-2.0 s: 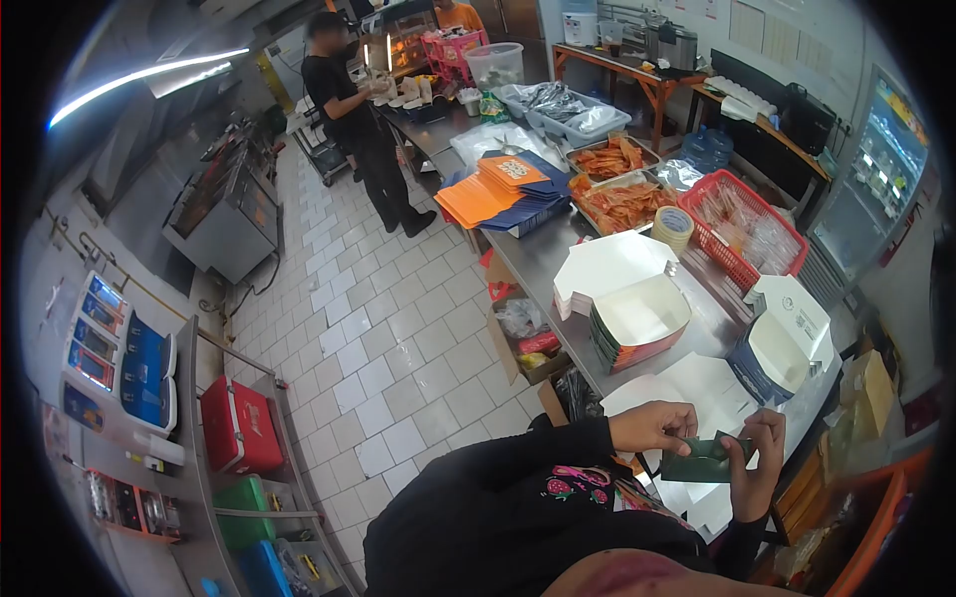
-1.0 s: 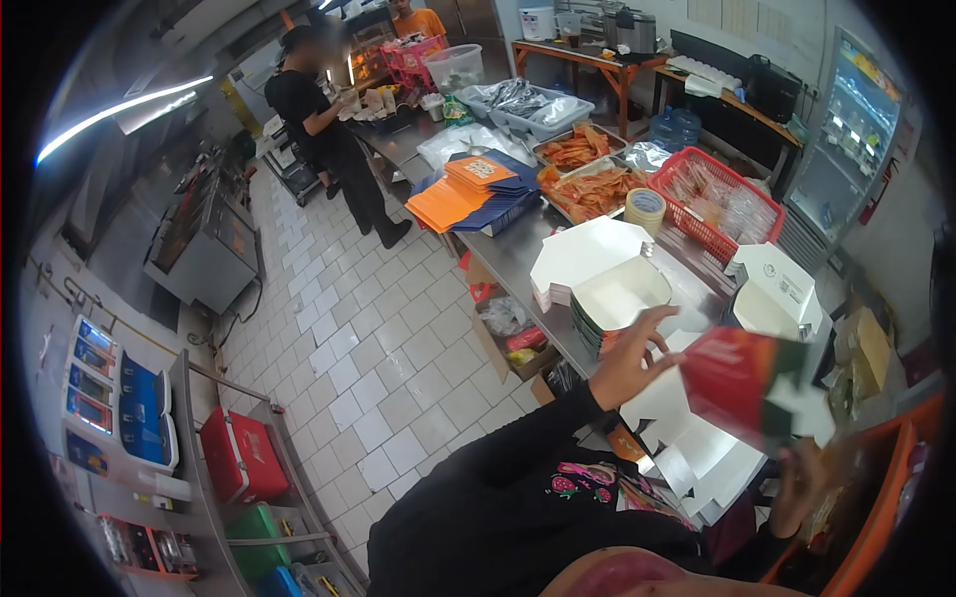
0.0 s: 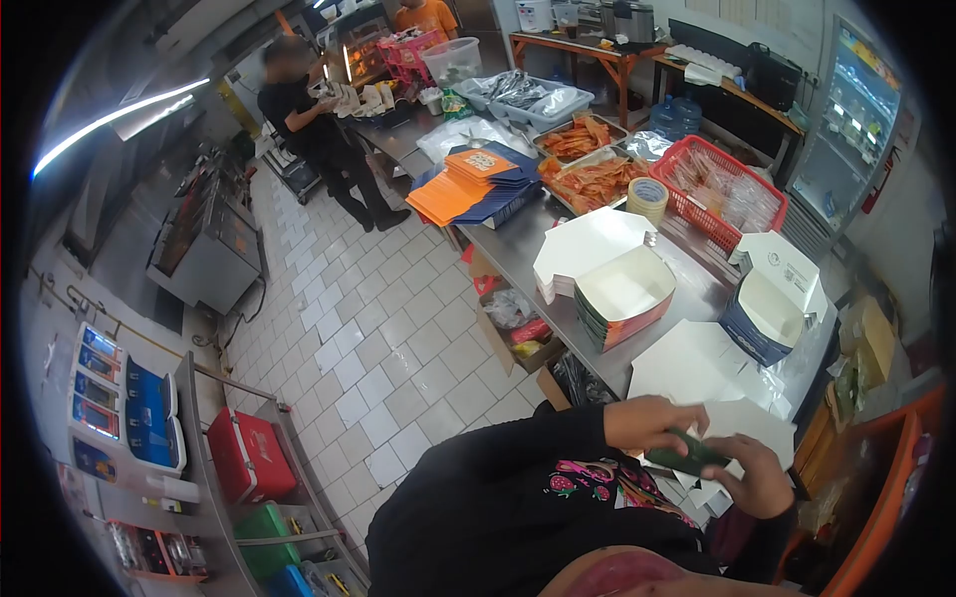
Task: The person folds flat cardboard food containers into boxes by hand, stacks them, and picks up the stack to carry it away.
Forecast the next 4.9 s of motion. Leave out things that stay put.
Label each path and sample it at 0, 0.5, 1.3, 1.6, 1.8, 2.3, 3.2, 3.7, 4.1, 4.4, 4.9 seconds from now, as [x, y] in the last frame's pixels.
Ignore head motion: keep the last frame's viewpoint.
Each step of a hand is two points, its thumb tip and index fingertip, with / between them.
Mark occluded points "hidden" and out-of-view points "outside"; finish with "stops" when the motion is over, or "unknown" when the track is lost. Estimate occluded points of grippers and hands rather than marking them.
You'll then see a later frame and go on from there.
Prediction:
red and green cardboard food box: [708, 445] [708, 388] [698, 381] [722, 362] [700, 365] [662, 383] [619, 274] [630, 258] [626, 261] [629, 270] [634, 273]
left hand: [683, 453]/[685, 434] [697, 450]/[704, 428] [703, 420]/[707, 381] [680, 379]/[679, 337] [617, 305]/[614, 290] [627, 345]/[622, 331] [597, 335]/[602, 312] [605, 332]/[605, 316] [580, 320]/[575, 296] [587, 325]/[584, 295] [587, 321]/[593, 299]
right hand: [710, 461]/[714, 452] [722, 448]/[728, 440] [689, 456]/[720, 398] [719, 434]/[729, 405] [728, 434]/[734, 434] [694, 395]/[694, 360] [648, 262]/[655, 239] [593, 294]/[609, 299] [588, 309]/[599, 302] [589, 319]/[596, 307] [701, 271]/[699, 266]

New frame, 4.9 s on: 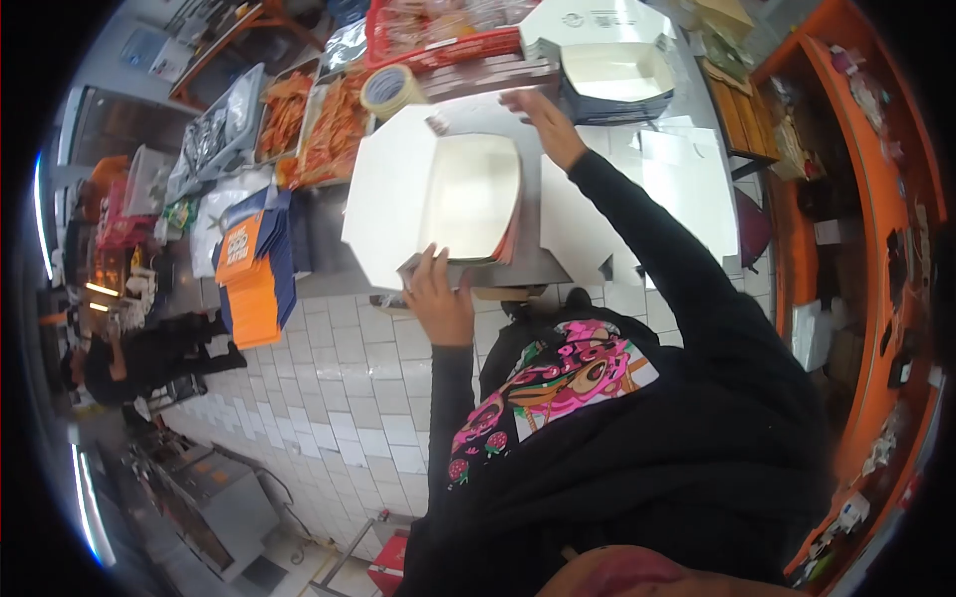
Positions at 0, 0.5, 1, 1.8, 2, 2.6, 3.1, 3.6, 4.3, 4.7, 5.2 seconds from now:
red and green cardboard food box: [456, 194] [474, 199] stops
red and green cardboard food box: [657, 194] [645, 194] [653, 207] [690, 215] [704, 248] [707, 262] [681, 222] [703, 272] [702, 300] [702, 241] [690, 229]
left hand: [465, 274]/[448, 256] [617, 271]/[632, 256] [628, 244]/[620, 239] [689, 263]/[681, 251] [689, 273]/[679, 257] [685, 300]/[674, 273] [603, 271]/[584, 221] [651, 274]/[640, 245] [673, 314]/[660, 295] [685, 292]/[671, 269] [671, 282]/[650, 245]
right hand: [516, 112]/[507, 105] [692, 277]/[686, 260] [697, 249]/[698, 254] [718, 254]/[724, 244] [756, 254]/[748, 220] [740, 281]/[752, 268] [770, 246]/[783, 185] [740, 263]/[739, 255] [736, 293]/[735, 286] [735, 263]/[742, 257] [725, 281]/[730, 261]

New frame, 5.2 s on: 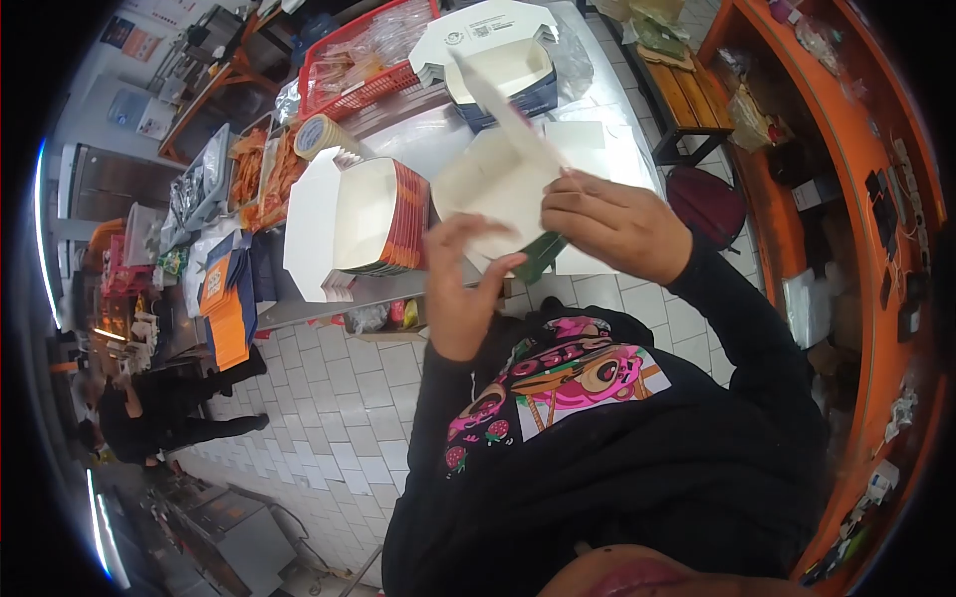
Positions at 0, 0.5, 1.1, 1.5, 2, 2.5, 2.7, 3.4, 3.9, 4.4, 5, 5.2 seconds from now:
red and green cardboard food box: [505, 191] [475, 279] [323, 257] [347, 199] [337, 191] [363, 212] [338, 222] [347, 209] stops
red and green cardboard food box: [580, 149] [580, 149] [580, 149] [580, 149] [580, 149] [580, 149] [580, 149] [580, 149] [580, 149] [537, 183] [536, 183] [531, 169]
left hand: [493, 247]/[468, 218] [421, 277]/[412, 264] [286, 317]/[302, 297] [388, 279]/[363, 262] [397, 266]/[373, 274] [394, 265]/[371, 279] [393, 266]/[371, 277] [376, 277]/[343, 264] [384, 275]/[341, 253] [549, 255]/[548, 235] [528, 233]/[520, 225] [502, 210]/[491, 213]
right hand: [572, 236]/[546, 209] [563, 247]/[554, 240] [313, 187]/[290, 164] [346, 174]/[339, 150] [339, 154]/[348, 138] [364, 172]/[362, 150] [323, 201]/[330, 174] [367, 276]/[369, 261] [525, 251]/[517, 215] [613, 226]/[613, 221] [583, 178]/[597, 179] [578, 161]/[595, 159]

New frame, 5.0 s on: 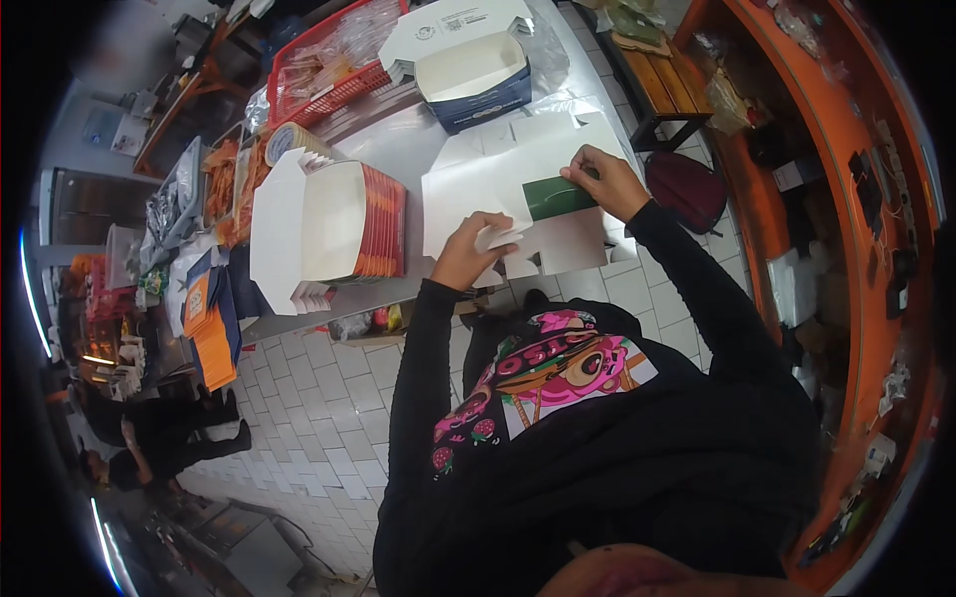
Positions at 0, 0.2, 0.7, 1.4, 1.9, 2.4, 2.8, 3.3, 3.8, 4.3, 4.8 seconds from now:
red and green cardboard food box: [515, 187] [510, 178] [497, 200] [511, 238] [500, 169] [529, 238] [544, 246] [526, 213] [491, 197] [502, 287] [429, 294]
left hand: [509, 235]/[500, 227] [481, 215]/[470, 218] [508, 231]/[489, 210] [518, 264]/[501, 243] [421, 264]/[415, 221] [459, 280]/[452, 263] [495, 277]/[475, 270] [496, 269]/[474, 245] [497, 257]/[478, 247] [399, 298]/[412, 287] [360, 344]/[354, 323]
right hand: [563, 176]/[577, 176] [558, 161]/[575, 158] [550, 175]/[564, 141] [547, 241]/[554, 213] [632, 157]/[626, 116] [567, 220]/[567, 213] [540, 265]/[545, 250] [577, 223]/[584, 211] [551, 249]/[513, 222] [592, 265]/[596, 264] [456, 308]/[411, 316]

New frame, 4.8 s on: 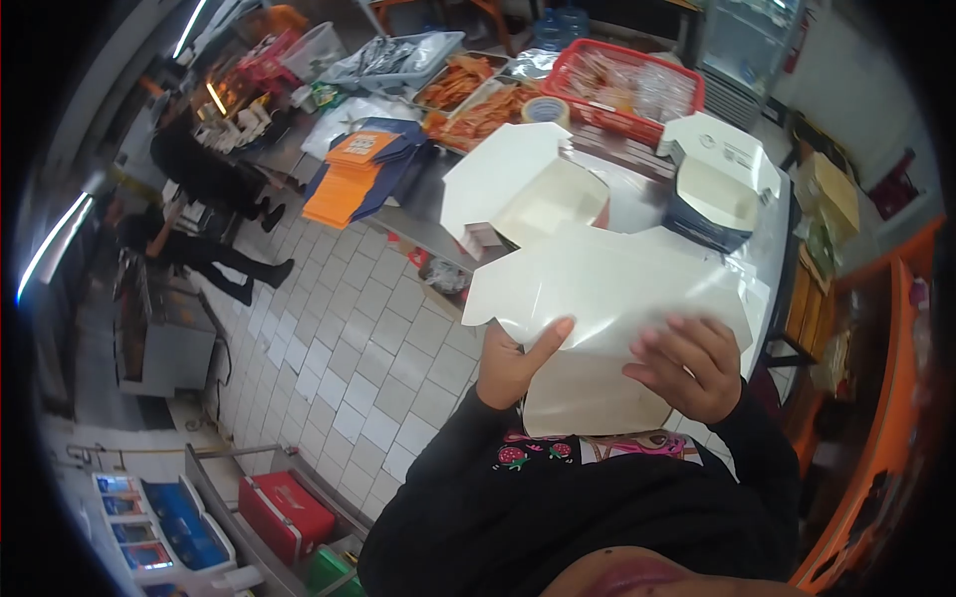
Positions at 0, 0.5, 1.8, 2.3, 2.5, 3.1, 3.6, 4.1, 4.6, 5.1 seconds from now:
red and green cardboard food box: [597, 328] [504, 238] [545, 188] [550, 191] [547, 193] [554, 201] [556, 209] stops
red and green cardboard food box: [750, 298] [750, 298] [750, 298] [750, 298] [750, 298] [750, 298] [750, 298] [750, 298] [744, 334] [748, 337]
left hand: [565, 324]/[563, 304] [444, 238]/[428, 224] [538, 274]/[535, 255] [527, 276]/[532, 260] [523, 277]/[524, 267] [509, 254]/[509, 240] [512, 257]/[518, 242] [573, 307]/[596, 289] [651, 345]/[654, 340] [665, 340]/[661, 333]
right hand: [652, 361]/[638, 344] [562, 213]/[538, 183] [518, 235]/[534, 235] [521, 248]/[526, 233] [519, 250]/[526, 235] [525, 257]/[525, 244] [580, 161]/[589, 174] [671, 391]/[679, 363] [693, 396]/[698, 386] [714, 360]/[710, 361]

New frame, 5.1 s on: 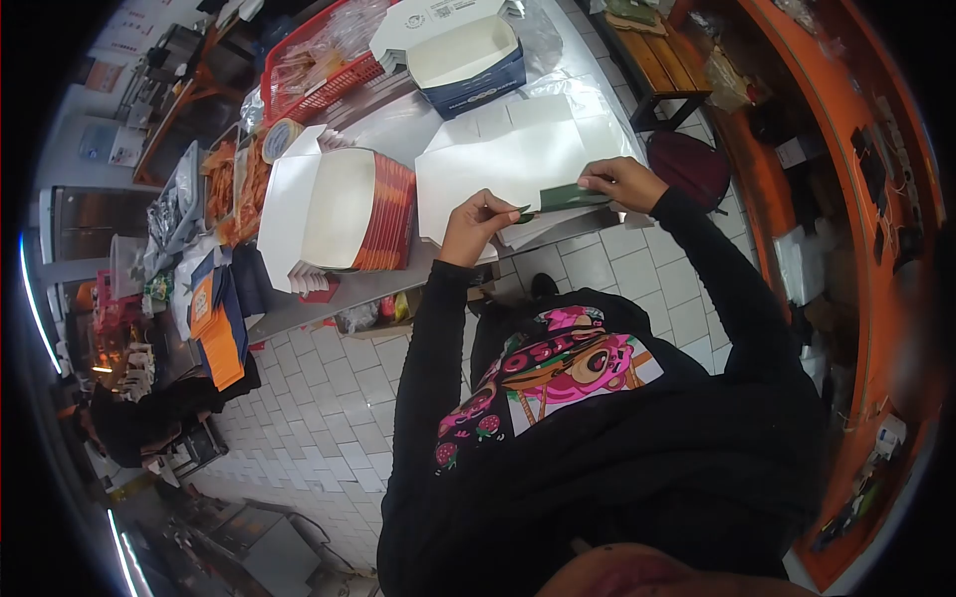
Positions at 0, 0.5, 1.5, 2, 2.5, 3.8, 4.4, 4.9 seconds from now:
red and green cardboard food box: [511, 172] [517, 166] [540, 212] [531, 183] [544, 216] [560, 185] [493, 225] [431, 285]
left hand: [515, 216]/[506, 214] [506, 195]/[496, 183] [552, 249]/[533, 235] [472, 275]/[463, 237] [467, 216]/[451, 189] [555, 246]/[544, 220] [369, 223]/[348, 204] [353, 307]/[344, 286]
right hand: [580, 187]/[583, 189] [579, 145]/[589, 144] [582, 188]/[592, 161] [631, 191]/[648, 75] [601, 205]/[595, 195] [598, 237]/[598, 220] [601, 231]/[599, 225] [439, 280]/[378, 275]

